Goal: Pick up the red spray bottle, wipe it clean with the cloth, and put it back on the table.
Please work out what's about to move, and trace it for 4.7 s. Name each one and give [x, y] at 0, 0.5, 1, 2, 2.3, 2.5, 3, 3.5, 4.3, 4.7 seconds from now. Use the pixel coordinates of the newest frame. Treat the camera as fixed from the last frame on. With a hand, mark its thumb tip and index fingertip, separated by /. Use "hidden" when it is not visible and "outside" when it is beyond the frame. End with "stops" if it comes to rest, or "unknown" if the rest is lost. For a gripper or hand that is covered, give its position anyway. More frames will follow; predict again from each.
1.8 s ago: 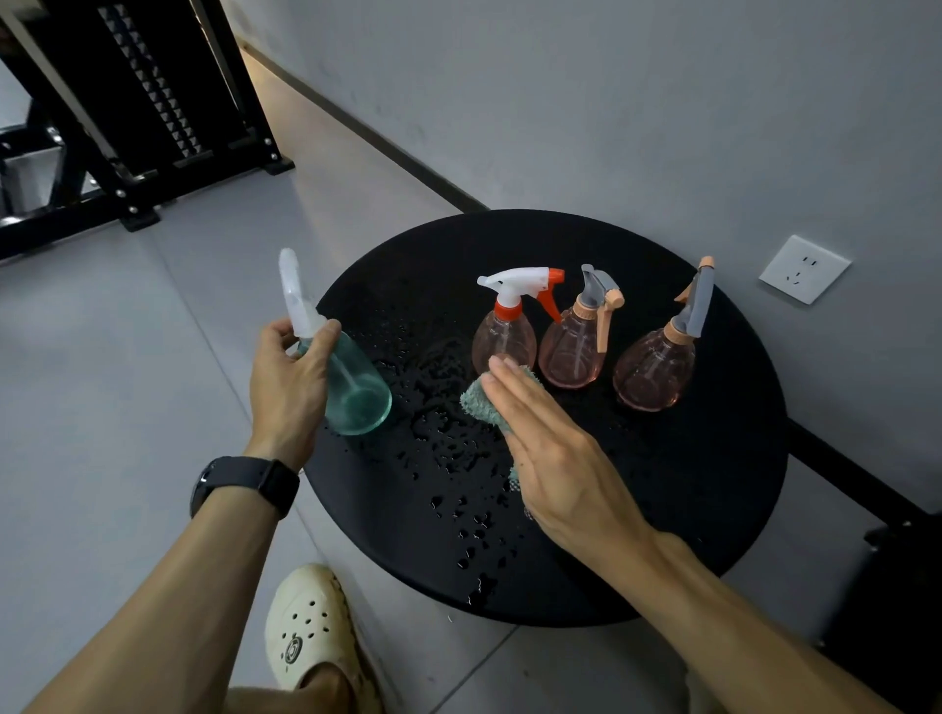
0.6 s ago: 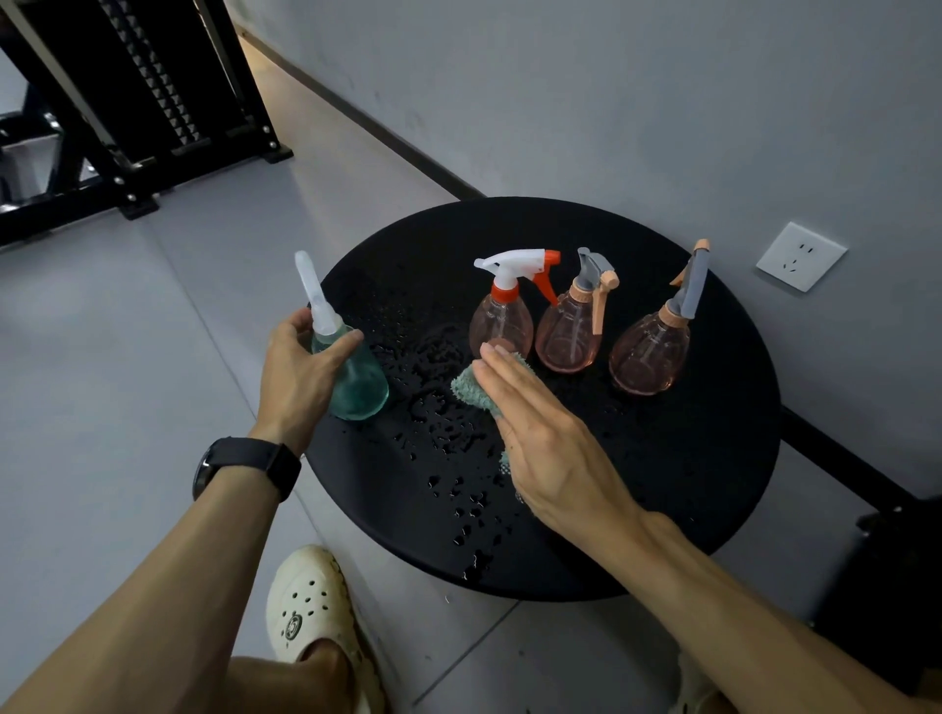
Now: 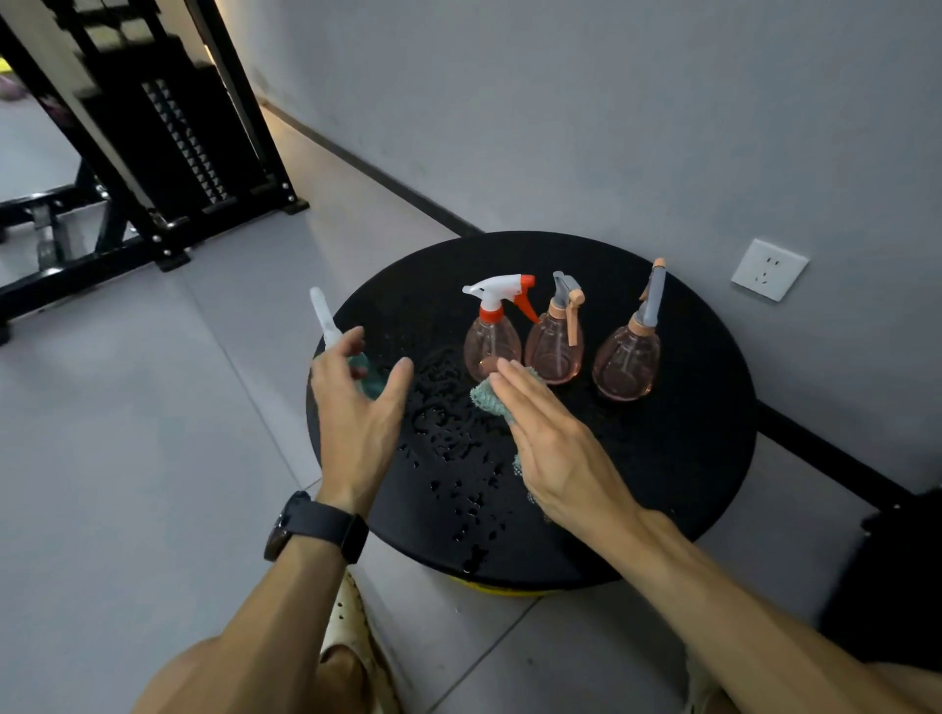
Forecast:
spray bottle with red and white trigger: [492, 333] [492, 333] [492, 333] [497, 333] [495, 330] [498, 337] [495, 371] [478, 369] [462, 359] [467, 350]
green cloth: [493, 402] [496, 394] [513, 380] [513, 374] [526, 366] [553, 346] [514, 352] [490, 378] [468, 354] [474, 352]
left hand: [402, 357]/[360, 326] [481, 340]/[464, 326] [508, 328]/[481, 326] [506, 316]/[501, 319] [508, 303]/[502, 301] [506, 289]/[494, 303] [511, 304]/[508, 331] [469, 299]/[533, 338] [455, 324]/[510, 335] [464, 313]/[517, 329]
right hand: [520, 421]/[498, 368] [518, 411]/[502, 361] [534, 400]/[521, 350] [526, 389]/[516, 343] [541, 380]/[530, 334] [565, 361]/[557, 312] [525, 367]/[513, 305] [460, 421]/[475, 320] [463, 363]/[464, 305] [473, 361]/[475, 304]

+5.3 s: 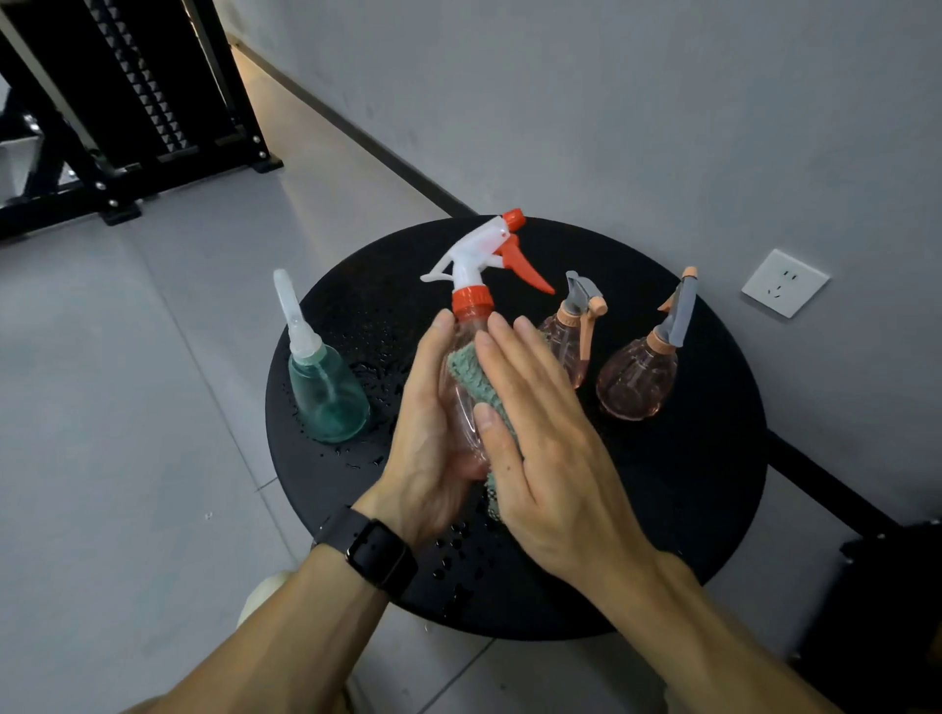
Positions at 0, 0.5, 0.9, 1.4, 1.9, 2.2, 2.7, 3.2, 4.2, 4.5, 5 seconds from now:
spray bottle with red and white trigger: [467, 368] [516, 400] [489, 373] [540, 397] [507, 359] [517, 376] [497, 360] [522, 373] [528, 375] [527, 367] [504, 354]
green cloth: [478, 384] [522, 373] [508, 385] [561, 378] [530, 380] [531, 374] [518, 376] [543, 356] [551, 356] [550, 349] [533, 356]
left hand: [459, 316]/[528, 342] [490, 338]/[557, 360] [491, 321]/[533, 349] [525, 352]/[579, 373] [493, 326]/[544, 343] [507, 337]/[561, 370] [500, 325]/[548, 343] [510, 334]/[569, 368] [520, 344]/[569, 375] [549, 354]/[559, 368] [506, 331]/[515, 350]
right hand: [486, 397]/[485, 322] [525, 371]/[521, 309] [513, 398]/[514, 327] [563, 368]/[556, 306] [526, 387]/[537, 312] [532, 375]/[538, 300] [517, 382]/[528, 306] [542, 356]/[551, 280] [554, 346]/[554, 279] [554, 343]/[547, 282] [534, 369]/[547, 293]

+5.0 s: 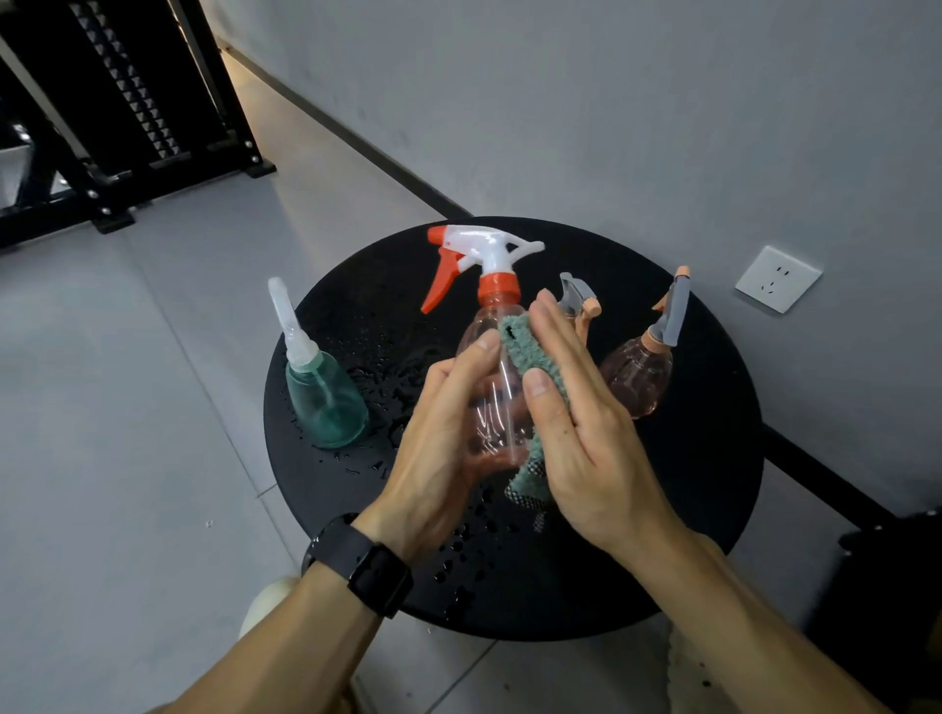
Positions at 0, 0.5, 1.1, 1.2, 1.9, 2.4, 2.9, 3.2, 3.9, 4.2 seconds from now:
spray bottle with red and white trigger: [499, 359] [517, 373] [490, 369] [510, 378] [479, 355] [526, 377] [490, 349] [532, 374] [491, 352] [526, 381]
green cloth: [527, 361] [537, 358] [518, 372] [535, 361] [503, 365] [548, 344] [526, 365] [555, 345] [528, 364] [544, 346]
left hand: [500, 336]/[510, 354] [525, 358]/[536, 369] [503, 341]/[501, 361] [513, 339]/[527, 363] [464, 334]/[516, 347] [545, 378]/[555, 371] [496, 338]/[493, 351] [532, 367]/[538, 383] [511, 346]/[506, 348] [521, 366]/[549, 389]
right hand: [529, 374]/[540, 298] [540, 354]/[534, 289] [518, 379]/[526, 306] [533, 361]/[543, 290] [502, 372]/[512, 301] [549, 334]/[543, 277] [529, 372]/[536, 301] [560, 341]/[565, 275] [525, 372]/[541, 299] [548, 342]/[547, 279]

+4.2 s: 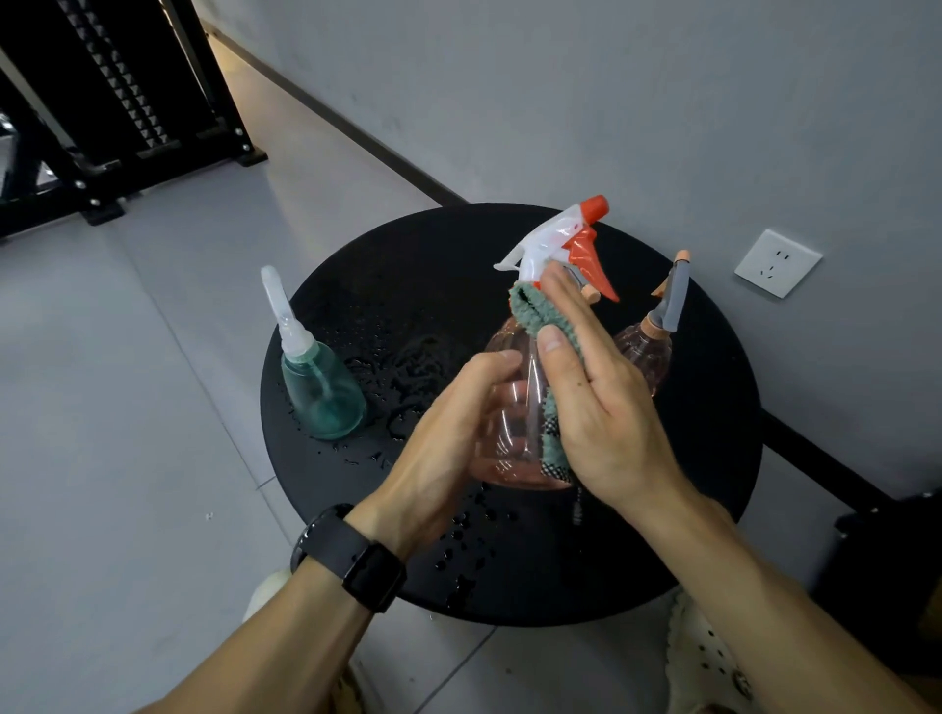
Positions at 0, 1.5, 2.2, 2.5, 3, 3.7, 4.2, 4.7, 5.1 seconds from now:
spray bottle with red and white trigger: [525, 368] [484, 369] [479, 368] [476, 366] [461, 372] [464, 373] [476, 357] [470, 371] [502, 384]
green cloth: [543, 333] [520, 358] [524, 358] [543, 379] [494, 355] [448, 360] [421, 385] [490, 352] [517, 351]
left hand: [520, 353]/[548, 376] [480, 334]/[526, 362] [478, 322]/[517, 340] [455, 305]/[509, 336] [425, 336]/[522, 335] [437, 328]/[522, 332] [430, 346]/[497, 343] [471, 320]/[507, 332] [500, 324]/[560, 355]
right hand: [547, 328]/[546, 264] [525, 358]/[518, 300] [523, 353]/[509, 302] [554, 334]/[513, 315] [498, 363]/[519, 292] [455, 430]/[441, 381] [594, 448]/[550, 398] [500, 337]/[489, 284] [507, 341]/[502, 287]

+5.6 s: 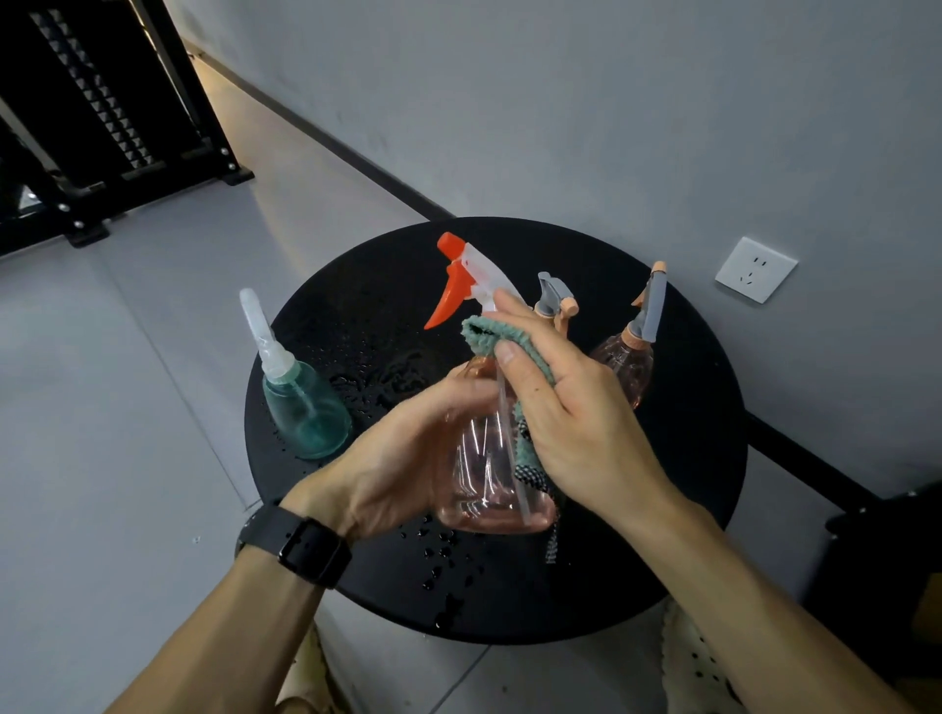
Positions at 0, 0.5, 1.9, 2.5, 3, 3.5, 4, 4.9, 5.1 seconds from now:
spray bottle with red and white trigger: [496, 412] [512, 436] [504, 436] [485, 409] [507, 422] [468, 396] [457, 401] [450, 408] [438, 397]
green cloth: [509, 353] [556, 304] [491, 341] [574, 354] [504, 383] [495, 372] [492, 385] [502, 374] [483, 395]
left hand: [511, 393]/[541, 380] [519, 463]/[555, 388] [514, 447]/[561, 387] [531, 425]/[492, 359] [525, 455]/[500, 397] [488, 425]/[454, 356] [461, 440]/[447, 367] [477, 421]/[465, 355] [471, 409]/[450, 353]
right hand: [502, 345]/[483, 298] [559, 284]/[560, 229] [506, 352]/[483, 279] [590, 309]/[595, 251] [536, 402]/[519, 360] [523, 386]/[505, 322] [518, 400]/[493, 351] [505, 374]/[458, 321] [494, 394]/[440, 341]

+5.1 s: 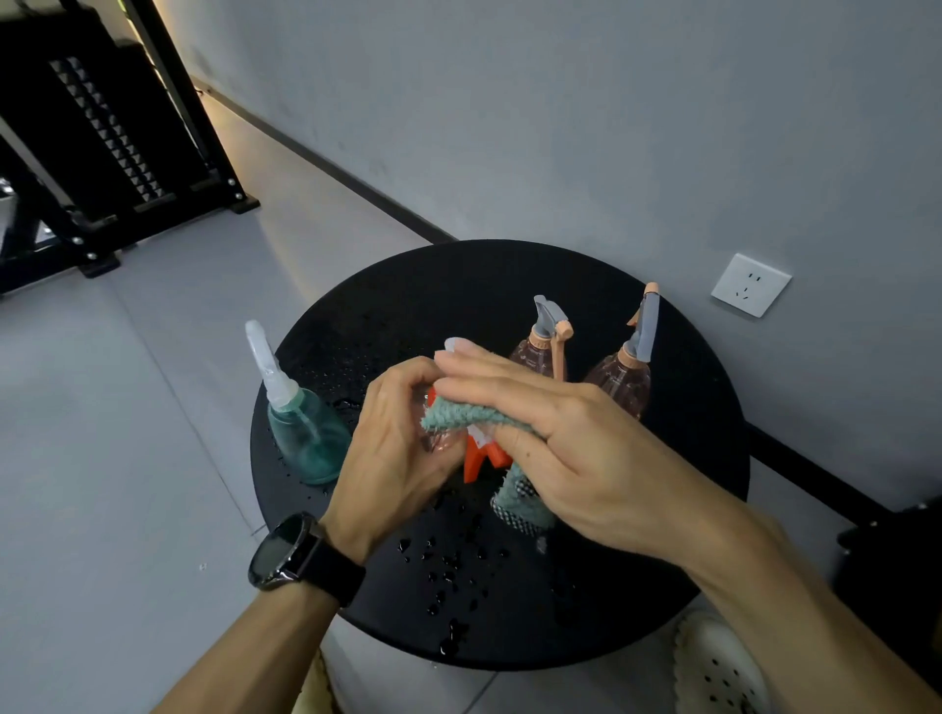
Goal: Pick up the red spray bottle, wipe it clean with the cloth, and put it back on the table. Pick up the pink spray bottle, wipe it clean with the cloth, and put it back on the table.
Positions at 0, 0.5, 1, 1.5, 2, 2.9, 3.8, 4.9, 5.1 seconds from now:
spray bottle with red and white trigger: [437, 423] [409, 408] [438, 414] [440, 413] [407, 394] [386, 402] stops
pink spray bottle with grey and peach trigger: [537, 350] [537, 350] [537, 350] [537, 350] [537, 350] [537, 350] [537, 350] [555, 371] [552, 373]
green cloth: [478, 423] [485, 432] [472, 389] [450, 427] [498, 454] [524, 433] [581, 443] [607, 431] [620, 431]
left hand: [470, 434]/[448, 379] [463, 425]/[418, 366] [486, 436]/[451, 370] [474, 437]/[452, 369] [459, 402]/[402, 347] [422, 404]/[371, 372] [407, 425]/[399, 371] [553, 335]/[547, 320] [548, 328]/[542, 315]
right hand: [489, 421]/[435, 372] [493, 428]/[433, 380] [493, 401]/[460, 328] [482, 431]/[446, 368] [516, 467]/[491, 396] [535, 446]/[519, 382] [590, 436]/[583, 374] [616, 426]/[609, 371] [629, 430]/[625, 372]

